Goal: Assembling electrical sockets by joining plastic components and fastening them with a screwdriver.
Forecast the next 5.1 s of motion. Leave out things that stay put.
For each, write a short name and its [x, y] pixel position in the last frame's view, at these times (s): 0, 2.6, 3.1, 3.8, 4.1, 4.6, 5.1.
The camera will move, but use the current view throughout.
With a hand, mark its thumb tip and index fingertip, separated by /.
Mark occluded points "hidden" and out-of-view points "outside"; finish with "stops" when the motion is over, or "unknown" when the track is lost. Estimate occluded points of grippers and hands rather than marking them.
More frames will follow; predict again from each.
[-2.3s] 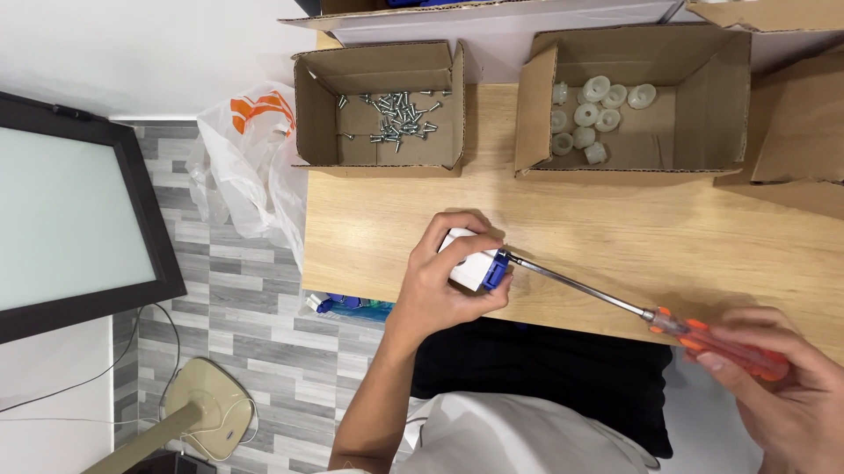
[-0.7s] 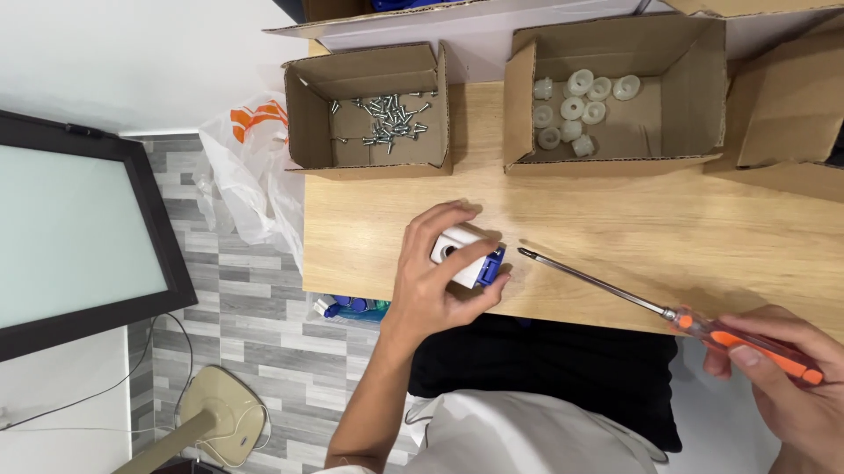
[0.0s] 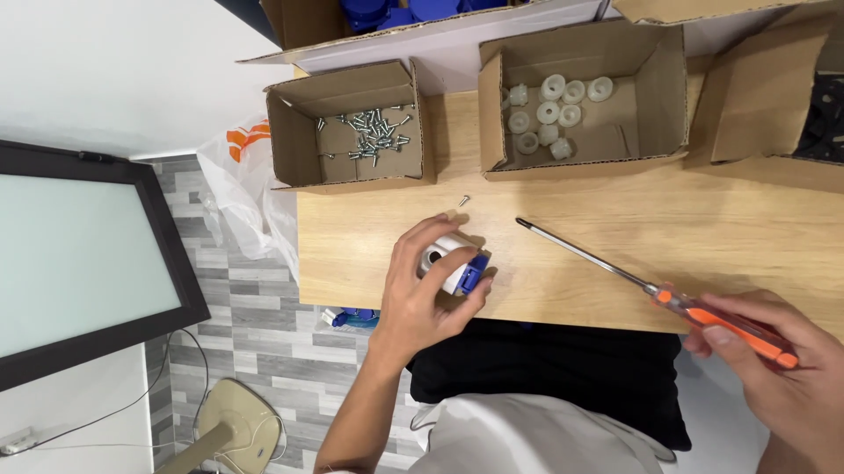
white and blue electrical socket: [455, 265] [417, 275] [422, 274] [425, 266] [435, 270] stops
orange-handled screwdriver: [654, 291] [540, 202] [672, 256] [591, 340] [583, 343] [588, 345] [592, 348]
small silver screw: [464, 200] [404, 101] hidden hidden hidden hidden hidden
left hand: [490, 276]/[474, 253] [444, 292]/[405, 258] [451, 291]/[416, 252] [460, 278]/[400, 232] [467, 280]/[406, 225] [465, 276]/[415, 228] [464, 278]/[417, 236]
right hand: [715, 328]/[707, 295] [577, 267]/[629, 238] [739, 315]/[727, 287] [623, 377]/[609, 335] [619, 380]/[601, 338] [628, 380]/[606, 338] [632, 379]/[610, 338]

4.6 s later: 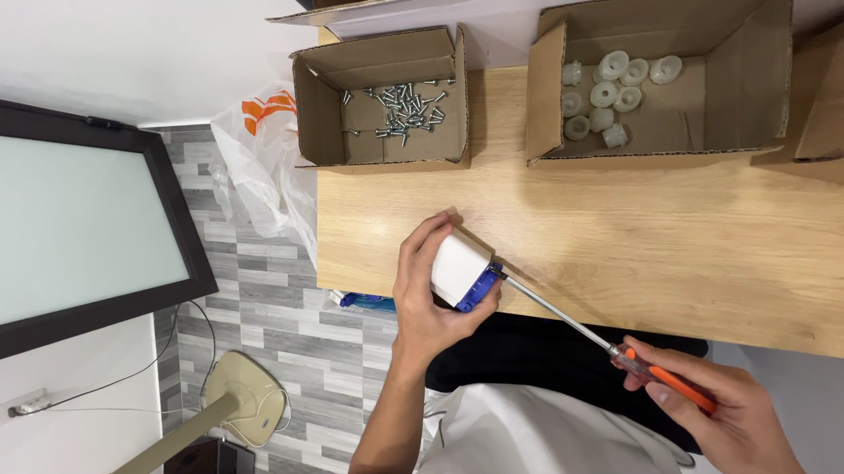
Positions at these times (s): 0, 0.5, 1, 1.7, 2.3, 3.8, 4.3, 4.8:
orange-handled screwdriver: [613, 350] [616, 352] [615, 351] [612, 352] [612, 353] [617, 327] [629, 324] [632, 325]
small silver screw: [497, 271] [496, 276] [495, 276] [491, 279] [492, 280] [493, 255] stops
right hand: [654, 389]/[633, 344] [659, 388]/[636, 344] [665, 377]/[624, 342] [662, 380]/[624, 344] [661, 378]/[621, 344] [693, 345]/[649, 327] [657, 369]/[680, 343] [672, 370]/[695, 337]

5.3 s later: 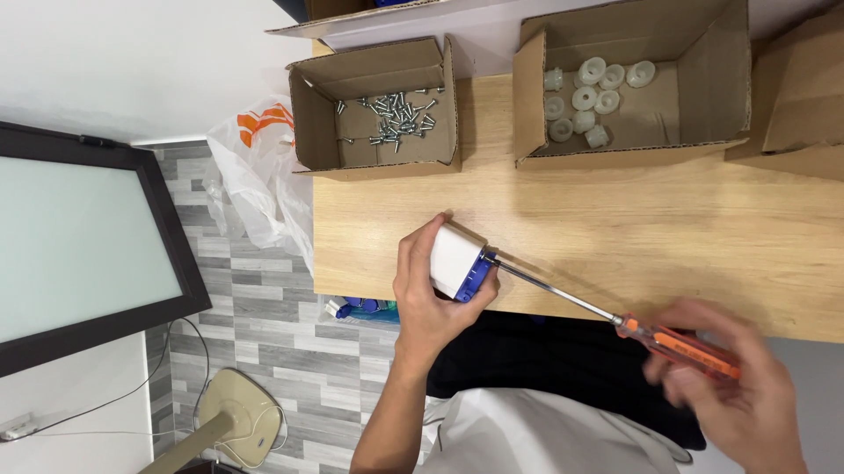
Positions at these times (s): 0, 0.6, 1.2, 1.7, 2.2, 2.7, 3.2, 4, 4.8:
orange-handled screwdriver: [617, 321] [626, 316] [628, 317] [628, 315] [628, 315] [631, 313] [630, 318] [650, 323] [612, 358]
small silver screw: [488, 258] [489, 260] [490, 258] [493, 256] [492, 256] [495, 255] [498, 256] [508, 250] [507, 260]
left hand: [490, 267]/[439, 217] [491, 268]/[440, 218] [491, 266]/[440, 216] [493, 266]/[441, 216] [491, 266]/[439, 215] [490, 267]/[439, 216] [489, 268]/[440, 217] [492, 275]/[439, 224] [463, 399]/[520, 341]
right hand: [664, 366]/[681, 320] [667, 345]/[686, 340] [675, 354]/[696, 342] [695, 340]/[681, 318] [680, 357]/[698, 320] [676, 352]/[698, 330] [692, 349]/[684, 322] [687, 370]/[715, 337] [646, 409]/[659, 380]

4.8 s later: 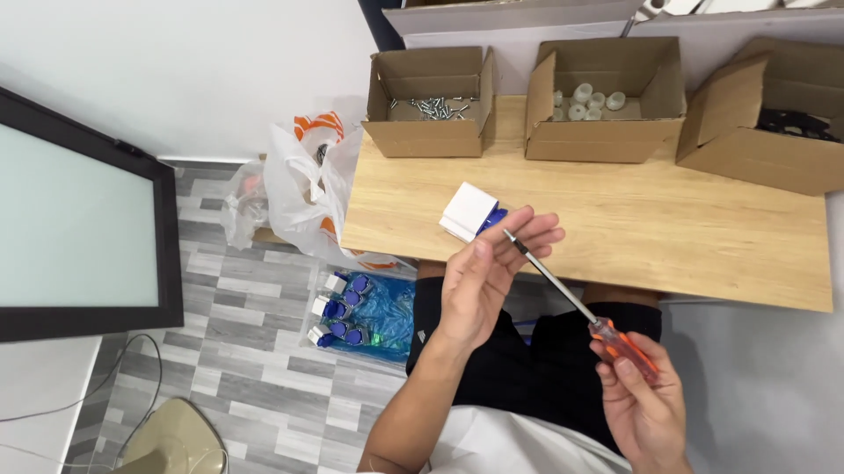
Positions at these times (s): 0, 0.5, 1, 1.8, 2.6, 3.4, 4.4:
white and blue electrical socket: [472, 213] [472, 213] [472, 213] [485, 216] [497, 187] [489, 207] [491, 205]
orange-handled screwdriver: [592, 320] [592, 329] [629, 334] [643, 310] [625, 278] [623, 283] [614, 280]
small silver screw: [508, 233] [544, 248] [388, 48] hidden hidden hidden hidden
left hand: [486, 244]/[530, 211] [538, 251]/[561, 240] [418, 57]/[386, 39] [495, 262]/[511, 199] [521, 180]/[513, 172] [519, 160]/[491, 182] [518, 225]/[513, 184]
right hand: [621, 365]/[631, 337] [614, 372]/[624, 346] [636, 375]/[649, 351] [677, 356]/[678, 327] [683, 305]/[678, 289] [685, 310]/[679, 292] [674, 302]/[671, 286]

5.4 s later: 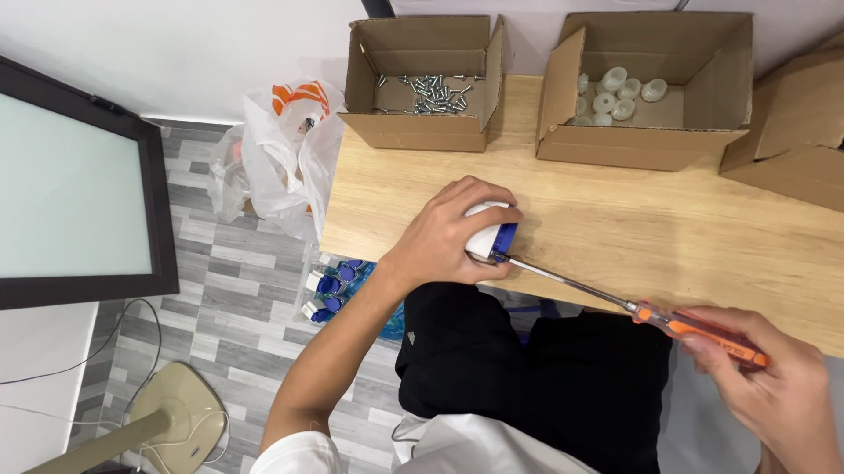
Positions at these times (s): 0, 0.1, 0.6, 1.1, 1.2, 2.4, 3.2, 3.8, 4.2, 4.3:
right hand: [690, 335]/[691, 312] [681, 342]/[692, 312] [682, 326]/[693, 327] [702, 323]/[680, 308] [694, 331]/[690, 304] [685, 343]/[704, 317] [701, 336]/[706, 287] [694, 337]/[716, 306] [696, 338]/[703, 307] [694, 346]/[708, 332]

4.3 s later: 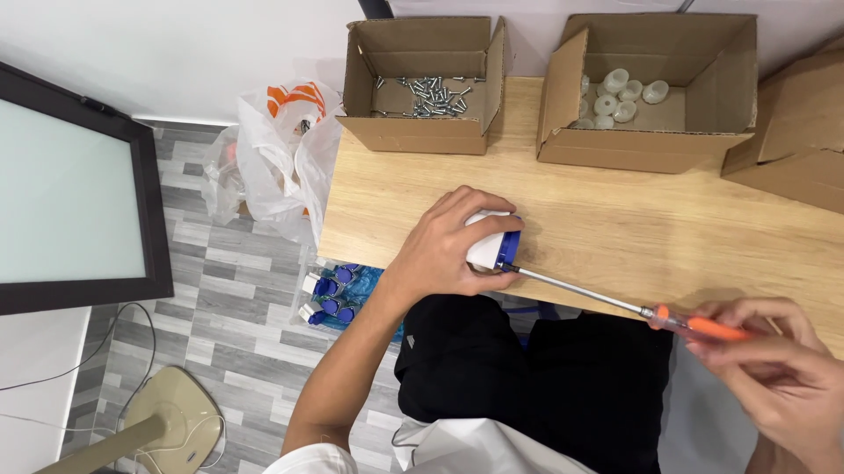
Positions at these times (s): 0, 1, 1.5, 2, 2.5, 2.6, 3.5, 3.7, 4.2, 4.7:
orange-handled screwdriver: [646, 312] [646, 315] [653, 318] [653, 316] [677, 315] [682, 313] [705, 268] [687, 261] [628, 237] [593, 215]
left hand: [525, 269]/[519, 226] [497, 268]/[519, 234] [497, 266]/[520, 234] [496, 267]/[517, 233] [499, 264]/[520, 232] [501, 265]/[521, 230] [449, 111]/[468, 94] [442, 94]/[443, 71] [504, 227]/[516, 211] [495, 218]/[507, 214]
right hand: [701, 353]/[716, 338] [722, 331]/[692, 319] [704, 367]/[733, 316] [707, 363]/[728, 326] [745, 348]/[747, 324] [753, 347]/[755, 323] [765, 306]/[777, 286] [738, 293]/[751, 277] [657, 266]/[665, 245] [621, 250]/[627, 218]

